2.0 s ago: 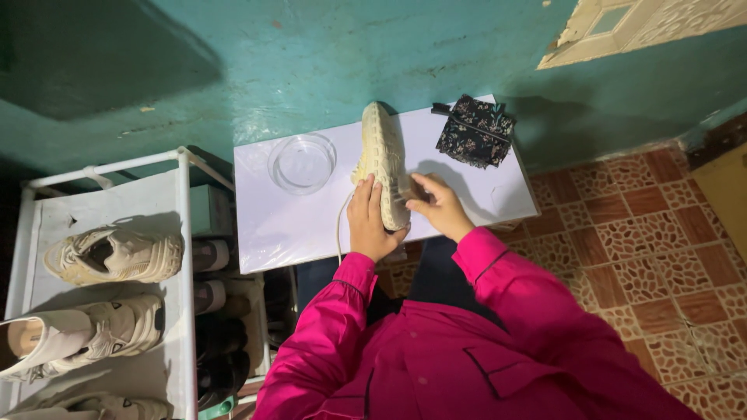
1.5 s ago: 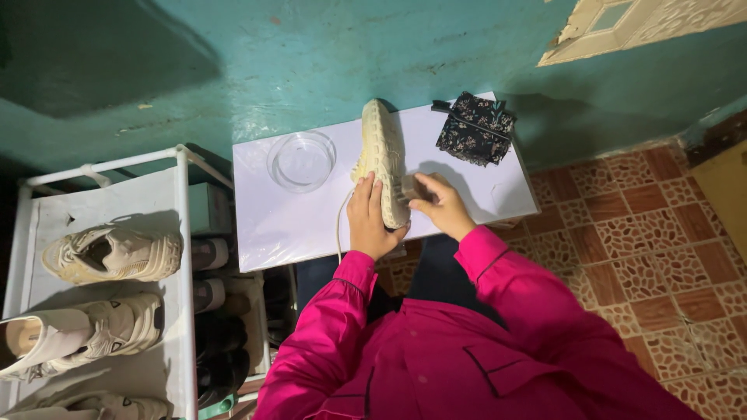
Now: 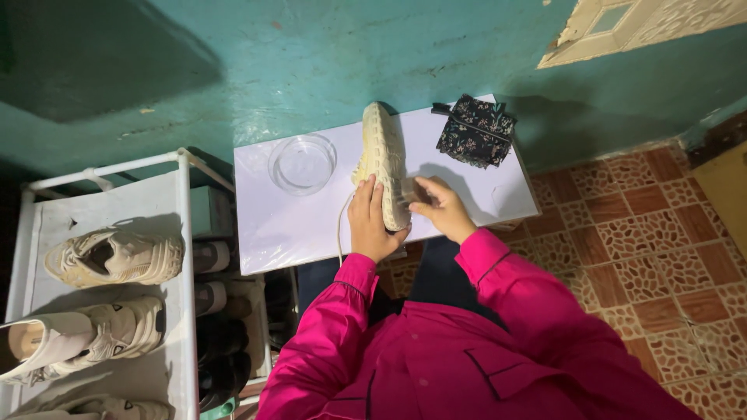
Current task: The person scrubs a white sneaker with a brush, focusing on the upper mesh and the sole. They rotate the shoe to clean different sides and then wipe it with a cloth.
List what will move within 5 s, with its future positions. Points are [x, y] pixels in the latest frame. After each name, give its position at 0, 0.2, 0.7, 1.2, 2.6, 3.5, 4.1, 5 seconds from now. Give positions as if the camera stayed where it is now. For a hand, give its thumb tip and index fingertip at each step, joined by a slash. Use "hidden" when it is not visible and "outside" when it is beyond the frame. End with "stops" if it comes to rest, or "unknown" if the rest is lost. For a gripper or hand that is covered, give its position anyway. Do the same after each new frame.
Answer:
right hand: [407, 203]/[415, 175] [408, 202]/[415, 174] [406, 203]/[414, 175] [408, 203]/[417, 176] [403, 197]/[407, 168] [407, 180]/[406, 161] [407, 194]/[400, 177] [406, 202]/[405, 186]

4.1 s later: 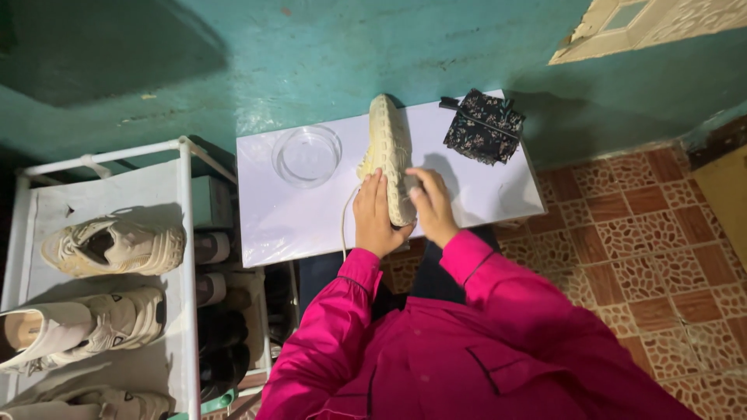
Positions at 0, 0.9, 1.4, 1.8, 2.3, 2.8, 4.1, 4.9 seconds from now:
small brown scrub brush: [414, 187] [416, 194] [411, 199] [417, 199] [410, 208] [409, 216] [416, 202] [416, 204]
right hand: [413, 187]/[406, 170] [411, 195]/[410, 179] [413, 196]/[408, 187] [414, 203]/[410, 192] [408, 209]/[406, 198] [411, 216]/[408, 205] [415, 204]/[412, 197] [417, 203]/[412, 196]

